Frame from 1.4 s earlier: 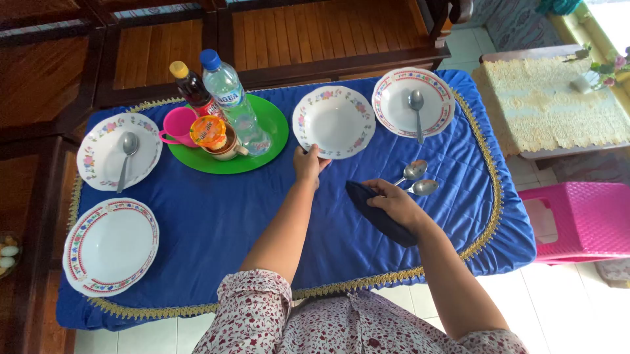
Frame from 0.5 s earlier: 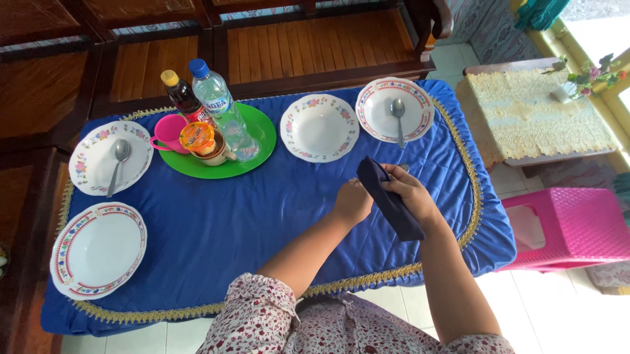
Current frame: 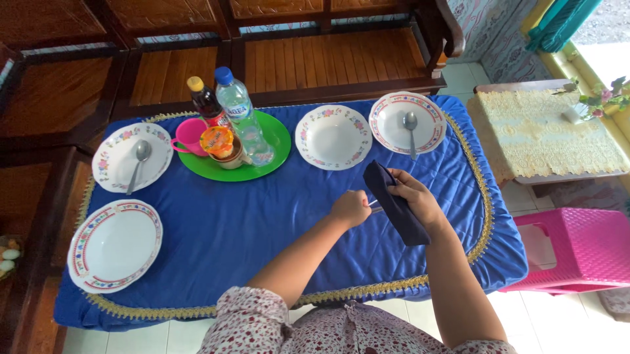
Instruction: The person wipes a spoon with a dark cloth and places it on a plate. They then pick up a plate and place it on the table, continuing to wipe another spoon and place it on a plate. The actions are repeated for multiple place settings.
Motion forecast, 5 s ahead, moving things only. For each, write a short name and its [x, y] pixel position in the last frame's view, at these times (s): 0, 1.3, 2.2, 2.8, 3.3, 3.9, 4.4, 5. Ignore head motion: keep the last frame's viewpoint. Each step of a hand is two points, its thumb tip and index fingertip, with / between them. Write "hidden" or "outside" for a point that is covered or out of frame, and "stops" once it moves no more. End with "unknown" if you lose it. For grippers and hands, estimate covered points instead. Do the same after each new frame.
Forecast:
dark folded cloth: [394, 205] [298, 200] [294, 210] stops
metal spoon: [373, 203] [285, 217] stops
left hand: [367, 206]/[364, 207] [291, 222]/[299, 217] stops
right hand: [389, 192]/[383, 174] [307, 206]/[304, 189] [300, 209]/[299, 194] stops

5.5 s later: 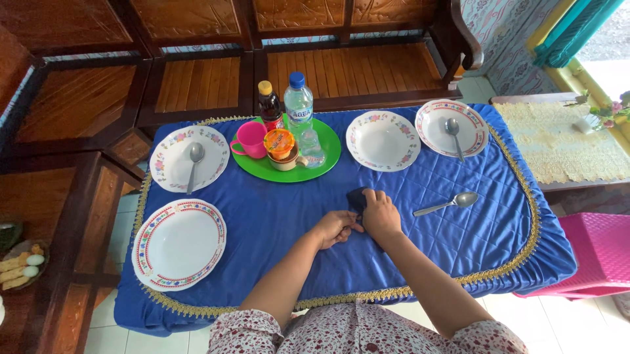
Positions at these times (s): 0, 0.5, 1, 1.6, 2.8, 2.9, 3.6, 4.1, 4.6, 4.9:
dark folded cloth: [357, 203] [359, 203] [365, 200] [362, 205] [360, 212] [355, 215] [345, 228] [345, 228] [349, 224] [353, 225]
metal spoon: [359, 218] [360, 218] [358, 215] [358, 215] [351, 216] [350, 218] [367, 208] [365, 207] stops
left hand: [354, 220]/[358, 216] [355, 219]/[359, 216] [353, 215]/[360, 215] [354, 217]/[360, 214] [344, 206]/[351, 206] [336, 198]/[346, 207] [323, 193]/[350, 203] [319, 192]/[348, 203] [321, 192]/[351, 202] [316, 189]/[344, 202]
right hand: [369, 210]/[366, 194] [369, 208]/[368, 193] [374, 206]/[375, 190] [372, 207]/[372, 192] [365, 208]/[368, 194] [358, 212]/[361, 197] [345, 218]/[348, 203] [345, 214]/[352, 200] [352, 212]/[359, 200] [353, 211]/[359, 201]

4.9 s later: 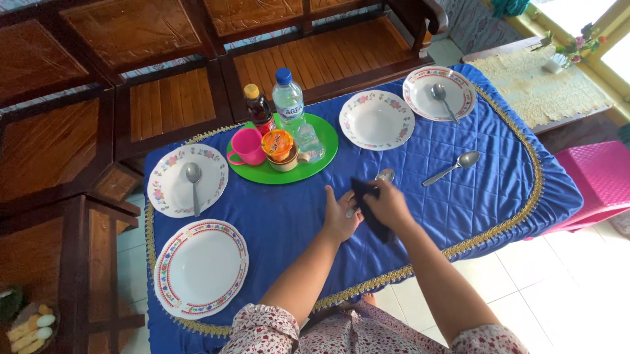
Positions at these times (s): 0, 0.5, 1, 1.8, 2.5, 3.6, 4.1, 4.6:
dark folded cloth: [369, 209] [382, 192] [385, 187] [378, 190] [387, 191] [386, 167] [389, 166] [376, 179]
metal spoon: [374, 187] [366, 200] [367, 204] [360, 205] [371, 198] [382, 189] [380, 191] [375, 196]
left hand: [326, 183]/[356, 189] [340, 186]/[358, 189] [367, 203]/[358, 186] [364, 204]/[360, 186] [363, 199]/[371, 194] [372, 199]/[375, 192] stops
right hand: [366, 196]/[370, 185] [380, 183]/[381, 170] [384, 177]/[381, 167] [382, 184]/[380, 172] [380, 177]/[378, 165] [397, 173]/[392, 160] [399, 168]/[398, 155] [388, 182]/[382, 168]

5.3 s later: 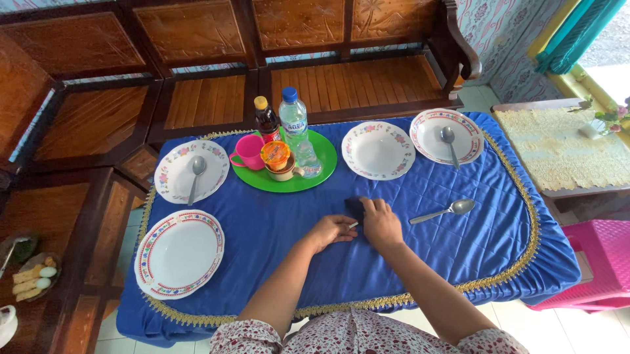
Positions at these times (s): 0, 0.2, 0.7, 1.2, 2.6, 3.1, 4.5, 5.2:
dark folded cloth: [355, 210] [354, 211] [378, 224] [382, 228] [381, 233] stops
metal spoon: [353, 225] [348, 228] [349, 221] [374, 168] [383, 158] stops
metal spoon: [443, 211] [443, 211] [443, 211] [443, 211] [464, 200] hidden [224, 220] [332, 207]
white plate with red patterned rim: [179, 254] [179, 254] [179, 254] [179, 254] [179, 254] [179, 254] [196, 258] [368, 220]
left hand: [350, 229]/[355, 221] [347, 221]/[351, 214] [339, 219]/[344, 223] [370, 187]/[371, 182] [418, 222]/[424, 219] [403, 223]/[406, 220] [224, 247]/[236, 247] [337, 230]/[343, 220]
right hand: [366, 214]/[363, 199] [364, 216]/[361, 201] [379, 213]/[384, 199] [374, 178]/[385, 164] [387, 158]/[378, 158] [387, 146]/[380, 141] [234, 256]/[234, 255] [401, 247]/[403, 234]

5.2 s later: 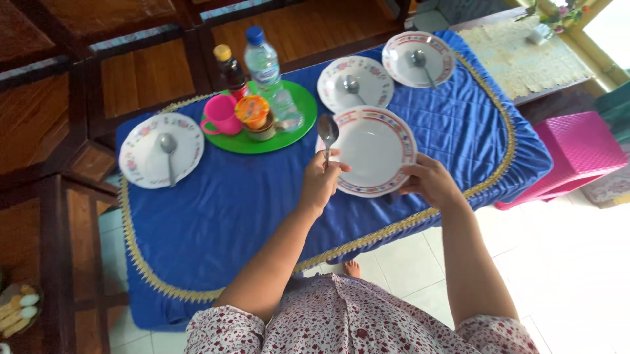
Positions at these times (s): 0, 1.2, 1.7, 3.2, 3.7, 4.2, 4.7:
dark folded cloth: [374, 168] [374, 168] [374, 168] [374, 168] [360, 177] [324, 168] [321, 166]
metal spoon: [328, 146] [358, 89] [357, 85] [340, 131] [321, 172] [321, 180] hidden
white plate with red patterned rim: [366, 150] [445, 124] [451, 142] stops
left hand: [337, 168]/[340, 157] [352, 115]/[356, 109] [349, 114]/[352, 110] [331, 148]/[335, 149] [320, 181]/[327, 177] [323, 183]/[331, 182] [321, 184]/[330, 182]
right hand: [402, 171]/[400, 159] [468, 100]/[472, 97] [448, 76]/[448, 78] [459, 119]/[445, 96] [361, 171]/[360, 150] [333, 172]/[329, 155] [327, 170]/[326, 155]

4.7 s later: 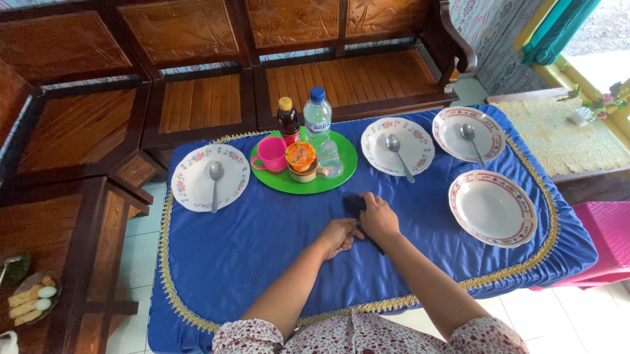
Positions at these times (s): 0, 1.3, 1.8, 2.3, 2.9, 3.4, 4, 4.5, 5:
dark folded cloth: [355, 207] [363, 206] [359, 210] [357, 213] [362, 212] [359, 212] [366, 208] [356, 220] [357, 220]
left hand: [356, 226]/[364, 226] [355, 229]/[363, 225] [354, 232]/[362, 228] [355, 232]/[363, 228] [355, 232]/[363, 230] [356, 233]/[363, 229] [354, 234]/[363, 229] [354, 232]/[356, 230] [335, 209]/[352, 217]
right hand: [362, 213]/[364, 198] [372, 211]/[371, 194] [368, 216]/[367, 199] [367, 219]/[367, 202] [370, 216]/[371, 201] [369, 218]/[368, 200] [375, 214]/[376, 196] [359, 220]/[361, 205] [362, 221]/[364, 204]

